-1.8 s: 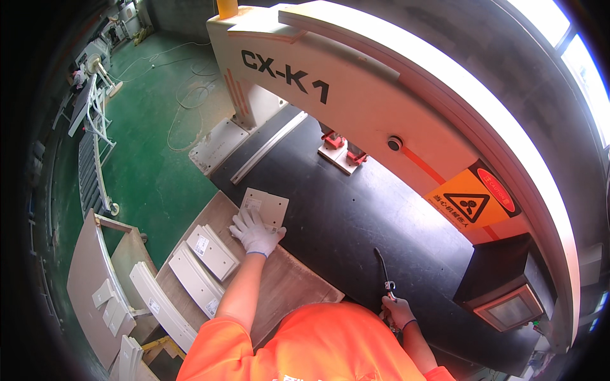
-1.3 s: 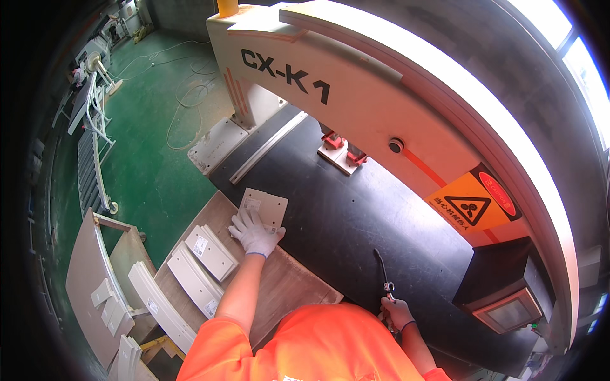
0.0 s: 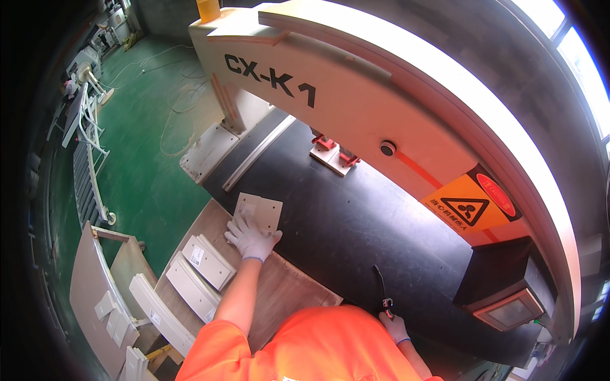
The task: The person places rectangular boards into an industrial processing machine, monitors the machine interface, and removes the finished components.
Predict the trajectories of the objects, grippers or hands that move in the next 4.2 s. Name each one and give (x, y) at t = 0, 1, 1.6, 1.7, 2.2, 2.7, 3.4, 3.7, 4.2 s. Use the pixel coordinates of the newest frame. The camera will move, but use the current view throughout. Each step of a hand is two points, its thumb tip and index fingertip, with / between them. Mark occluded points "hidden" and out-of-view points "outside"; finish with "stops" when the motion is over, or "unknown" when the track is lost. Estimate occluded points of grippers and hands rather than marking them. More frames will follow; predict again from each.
air blow gun with black nozzle: (387, 303) (404, 309) (404, 300) (404, 299) (415, 298) (386, 303) (408, 289) (406, 281) (407, 269)
small white drilled board: (325, 154) hidden hidden (351, 180) (390, 267) stops
pair of white drilled boards: (256, 217) (254, 223) (254, 223) (254, 223) (254, 223) (291, 200) (342, 157) (334, 159) (333, 158)
left hand: (277, 234)/(245, 214) (348, 166)/(326, 156) (353, 178)/(328, 157) (355, 187)/(329, 162) (376, 274)/(357, 238) (305, 225)/(286, 194) (353, 162)/(340, 147) (348, 176)/(316, 150) (344, 174)/(316, 153)
right hand: (382, 315)/(382, 323) (395, 319)/(396, 330) (397, 308)/(395, 319) (397, 307)/(394, 318) (405, 301)/(404, 307) (379, 316)/(385, 317) (400, 303)/(403, 306) (395, 296)/(396, 298) (393, 283)/(392, 285)

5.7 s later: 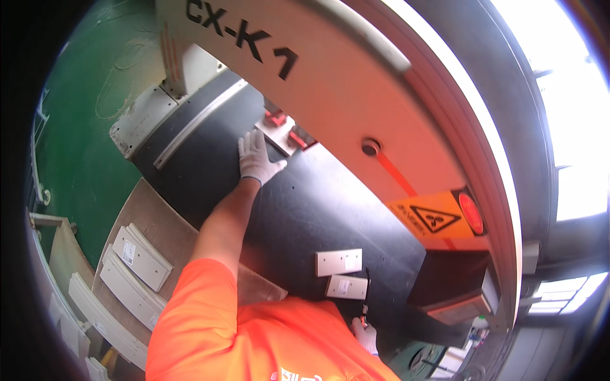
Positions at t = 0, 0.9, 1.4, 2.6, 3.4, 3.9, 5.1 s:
air blow gun with black nozzle: (364, 311) (361, 321) (368, 311) (357, 295) (344, 298) stops
small white drilled board: (339, 262) (360, 292) (347, 283) (356, 340) (362, 355) (362, 354) (324, 356)
left hand: (282, 161)/(258, 130) (336, 291)/(348, 277) (332, 285)/(336, 288) (297, 346)/(324, 337) (302, 359)/(325, 353) (300, 359)/(325, 356) (283, 348)/(295, 315)
right hand: (355, 320)/(354, 330) (352, 328)/(351, 335) (360, 320)/(358, 324) (355, 308)/(355, 311) (345, 310)/(346, 310) stops

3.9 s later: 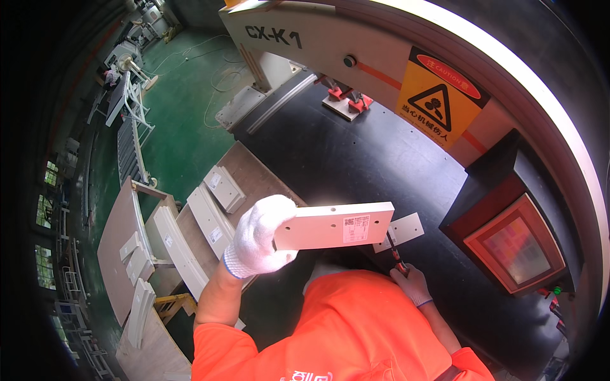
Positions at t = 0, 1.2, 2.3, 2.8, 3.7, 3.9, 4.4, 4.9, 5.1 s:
air blow gun with black nozzle: (397, 257) (399, 255) (404, 288) (404, 268) (373, 183) (373, 154) (376, 147) (361, 211) (373, 226)
small white drilled board: (334, 227) (307, 234) (399, 225) stops
pair of white drilled boards: (343, 106) (343, 106) (343, 110) (353, 156) (351, 133) (356, 123) (350, 115) (344, 106) (344, 106)
left hand: (292, 244)/(294, 212) (276, 216)/(303, 200) (361, 127)/(342, 105) (327, 158)/(350, 141) (340, 149)/(345, 137) (347, 124)/(350, 117) (346, 116)/(350, 105) (357, 78)/(355, 71) (362, 69)/(359, 69)
right hand: (393, 270)/(399, 274) (395, 268)/(401, 274) (396, 301)/(400, 304) (393, 278)/(397, 292) (366, 194)/(372, 203) (366, 166)/(371, 174) (370, 156)/(373, 166) (354, 227)/(357, 240) (364, 243)/(364, 255)

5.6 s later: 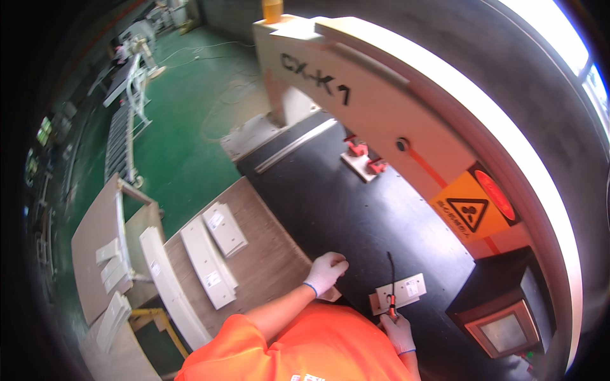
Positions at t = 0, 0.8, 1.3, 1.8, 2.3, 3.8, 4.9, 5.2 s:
air blow gun with black nozzle: (392, 303) (376, 300) (374, 304) (368, 300) (378, 323) (402, 346) (381, 332) (380, 340)
small white drilled board: (400, 291) (400, 291) (400, 291) (400, 291) (400, 291) (419, 300) (418, 292) (418, 292)
pair of white drilled boards: (224, 229) (228, 216) (302, 224) (323, 238) (311, 221) (286, 211) stops
left hand: (346, 262)/(344, 259) (246, 232)/(217, 215) (294, 236)/(275, 214) (336, 266)/(323, 241) (315, 244)/(296, 213) (397, 311)/(406, 306) (360, 194)/(347, 172) (369, 180)/(344, 154)
right hand: (383, 317)/(383, 322) (369, 315)/(376, 307) (364, 317)/(369, 323) (362, 309)/(368, 316) (380, 331)/(383, 338) (389, 350)/(383, 357) (373, 338)/(377, 346) (371, 345)/(373, 355)

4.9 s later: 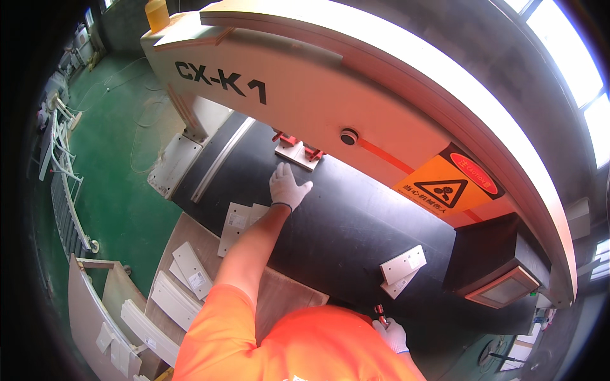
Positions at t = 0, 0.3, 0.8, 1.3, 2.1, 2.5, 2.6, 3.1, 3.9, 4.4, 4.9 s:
air blow gun with black nozzle: (380, 312) (383, 319) (388, 313) (391, 313) (382, 306) (400, 304) (402, 303) (397, 270) (386, 238) (411, 303) (410, 268)
pair of white drilled boards: (297, 155) (300, 157) (300, 157) (321, 175) (389, 245) (389, 245) (389, 245) (389, 245) (389, 245) (389, 245) (398, 239)
pair of white drilled boards: (240, 227) (240, 227) (240, 227) (240, 227) (281, 198) (310, 154) (313, 152) (300, 155) stops
left hand: (309, 184)/(287, 165) (314, 166)/(278, 146) (317, 166)/(297, 147) (328, 191)/(300, 168) (291, 222)/(264, 196) (320, 163)/(295, 143) (324, 158)/(299, 141) (318, 166)/(283, 150) (312, 170)/(284, 154) (347, 208)/(334, 191) (389, 251)/(382, 226)
right hand: (376, 322)/(382, 325) (377, 329)/(382, 335) (382, 324)/(387, 331) (382, 326)/(385, 333) (377, 317)/(383, 319) (392, 318)/(399, 324) (392, 319)/(402, 320) (383, 287)/(384, 289) (368, 264)/(366, 267) (399, 312)/(399, 321) (393, 278)/(408, 281)

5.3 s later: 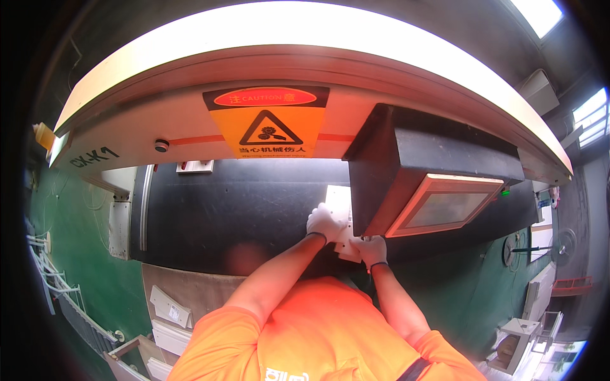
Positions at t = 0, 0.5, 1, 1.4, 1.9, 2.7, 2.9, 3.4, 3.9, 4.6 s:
air blow gun with black nozzle: (366, 238) (368, 266) (372, 264) (392, 265) (354, 245) (337, 197) (333, 186) (336, 230) (338, 275) (322, 281)
small white drilled board: (347, 243) (354, 272) (356, 272) (378, 264) (339, 254) (331, 233) (329, 234) (371, 235) (366, 231) (366, 231)
small white drilled board: (350, 255) (347, 286) (349, 288) (377, 278) (340, 260) (333, 237) (331, 238) (349, 237) (367, 235) (367, 235)
pair of white drilled boards: (337, 206) (347, 244) (347, 242) (357, 242) (335, 243) (330, 229) (327, 230) (342, 227) (357, 224) (357, 224)
left hand: (347, 220)/(326, 213) (348, 253)/(333, 247) (343, 248)/(329, 239) (350, 261)/(346, 230) (344, 254)/(335, 245) (313, 248)/(313, 221) (317, 246)/(310, 222) (355, 234)/(353, 223) (272, 235)/(268, 228) (238, 232)/(235, 226)
right hand: (352, 240)/(360, 245) (352, 275)/(357, 281) (357, 273)/(359, 279) (376, 274)/(378, 278) (342, 258)/(346, 260) (355, 230)/(359, 230) (347, 233)/(352, 232) (385, 231)/(388, 230) (345, 287)/(352, 286) (325, 292)/(336, 287)

